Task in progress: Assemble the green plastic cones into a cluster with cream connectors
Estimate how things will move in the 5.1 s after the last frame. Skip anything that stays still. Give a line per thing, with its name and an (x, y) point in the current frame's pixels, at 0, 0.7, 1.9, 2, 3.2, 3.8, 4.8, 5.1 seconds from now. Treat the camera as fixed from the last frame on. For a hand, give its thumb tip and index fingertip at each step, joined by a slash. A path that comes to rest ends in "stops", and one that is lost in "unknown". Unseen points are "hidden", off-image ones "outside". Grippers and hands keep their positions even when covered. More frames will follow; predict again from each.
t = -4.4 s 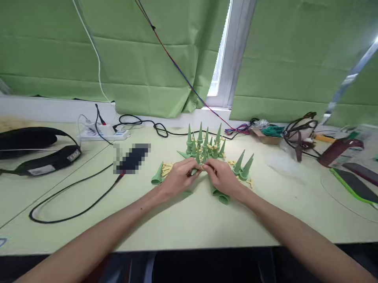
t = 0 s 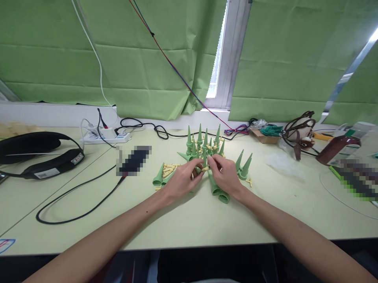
green plastic cone with cream connector: (201, 167) (199, 167) (189, 161) (188, 161) (190, 152) stops
green plastic cone: (184, 156) (184, 156) (184, 156) (184, 156) (184, 164) (178, 160) (174, 154) (176, 156)
cream T-shaped connector: hidden hidden (157, 192) (157, 192) (157, 192) (157, 192) (157, 192) (154, 203)
left hand: (203, 173)/(204, 165) (199, 176)/(206, 163) (174, 153)/(174, 156) (174, 154)/(174, 157) (185, 157)/(182, 166) (179, 151)/(180, 158) (177, 152)/(178, 152) (178, 151)/(179, 153)
right hand: (209, 158)/(214, 170) (202, 169)/(199, 169) (189, 151)/(190, 154) (187, 151)/(188, 155) (186, 139)/(189, 145) (189, 141)/(186, 145) (173, 174)/(178, 176) (156, 202)/(164, 201)

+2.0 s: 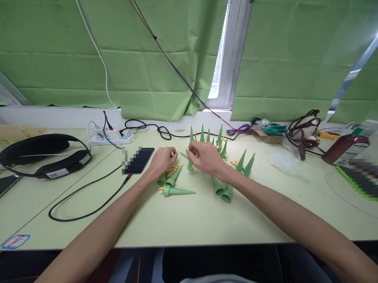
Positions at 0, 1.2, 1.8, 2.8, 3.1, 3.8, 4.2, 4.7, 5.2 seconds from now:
green plastic cone with cream connector: (191, 161) (192, 152) stops
green plastic cone: (185, 156) (187, 165) (181, 161) (177, 155) (179, 157) stops
green plastic cone: (177, 192) (177, 192) (177, 192) (177, 192) (180, 190) (187, 187) (190, 186) (191, 184) (192, 183)
green plastic cone: (173, 179) (173, 179) (173, 179) (173, 179) (175, 179) (178, 179) (182, 175) (186, 175) (186, 175)
cream T-shaped connector: (161, 191) (161, 191) (161, 191) (161, 191) (158, 203) (168, 192) (169, 192) (170, 195) (172, 199)
left hand: (177, 155)/(177, 158) (188, 157)/(185, 166) (182, 152)/(183, 158) (180, 152)/(181, 153) (181, 151)/(182, 153) (182, 152)/(184, 153) (183, 152)/(184, 153) (185, 153)/(187, 154) (187, 155)/(189, 150)
right hand: (189, 151)/(190, 155) (189, 139)/(192, 146) (191, 141)/(188, 145) (176, 174)/(181, 176) (161, 201)/(168, 201) (178, 193)/(180, 198) (189, 183)/(189, 189) (174, 190)/(174, 196) (178, 195)/(177, 198)

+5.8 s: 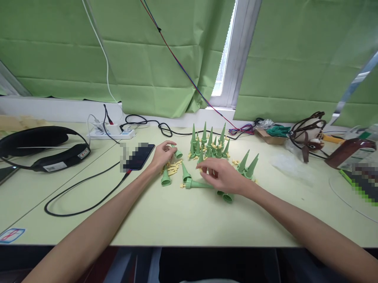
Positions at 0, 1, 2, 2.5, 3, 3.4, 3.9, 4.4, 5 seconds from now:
green plastic cone: (176, 153) hidden (204, 161) stops
cream T-shaped connector: (198, 167) (208, 164) (213, 159) (210, 159) (209, 161) (209, 161) (208, 164) stops
right hand: (203, 174)/(197, 173) (214, 167)/(209, 164) (217, 161)/(215, 160) (214, 162)/(209, 161) (213, 163)/(209, 163) (213, 164)/(209, 163) (210, 166)/(207, 166) stops

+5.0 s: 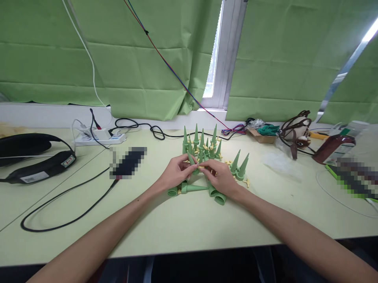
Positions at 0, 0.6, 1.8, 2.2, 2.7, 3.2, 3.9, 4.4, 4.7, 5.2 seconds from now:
right hand: (201, 169)/(198, 168) (203, 167)/(199, 170) (201, 169)/(199, 171) (201, 168)/(201, 173) (201, 169)/(202, 175) (201, 167)/(204, 176) (201, 169)/(200, 171) (201, 168)/(206, 177) (200, 167)/(207, 178) (199, 170)/(200, 173)

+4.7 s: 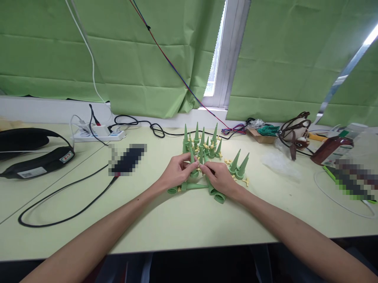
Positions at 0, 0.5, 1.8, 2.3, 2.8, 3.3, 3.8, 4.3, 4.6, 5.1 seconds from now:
right hand: (201, 165)/(207, 177) (200, 168)/(200, 172) (200, 167)/(200, 168) (200, 169)/(200, 170) (200, 169)/(202, 173) (199, 168)/(207, 176) (199, 167)/(206, 176) (199, 169)/(200, 168) (199, 169)/(200, 171) (199, 170)/(202, 175)

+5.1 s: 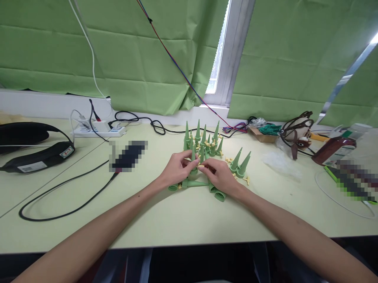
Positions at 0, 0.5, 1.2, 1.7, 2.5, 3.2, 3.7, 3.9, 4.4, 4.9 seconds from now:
right hand: (200, 167)/(203, 172) (200, 167)/(205, 175) (202, 166)/(198, 164) (202, 169)/(199, 166) (201, 169)/(200, 170) (200, 168)/(201, 172) (200, 168)/(202, 174) (200, 168)/(203, 175) (200, 166)/(204, 174) (199, 169)/(198, 164)

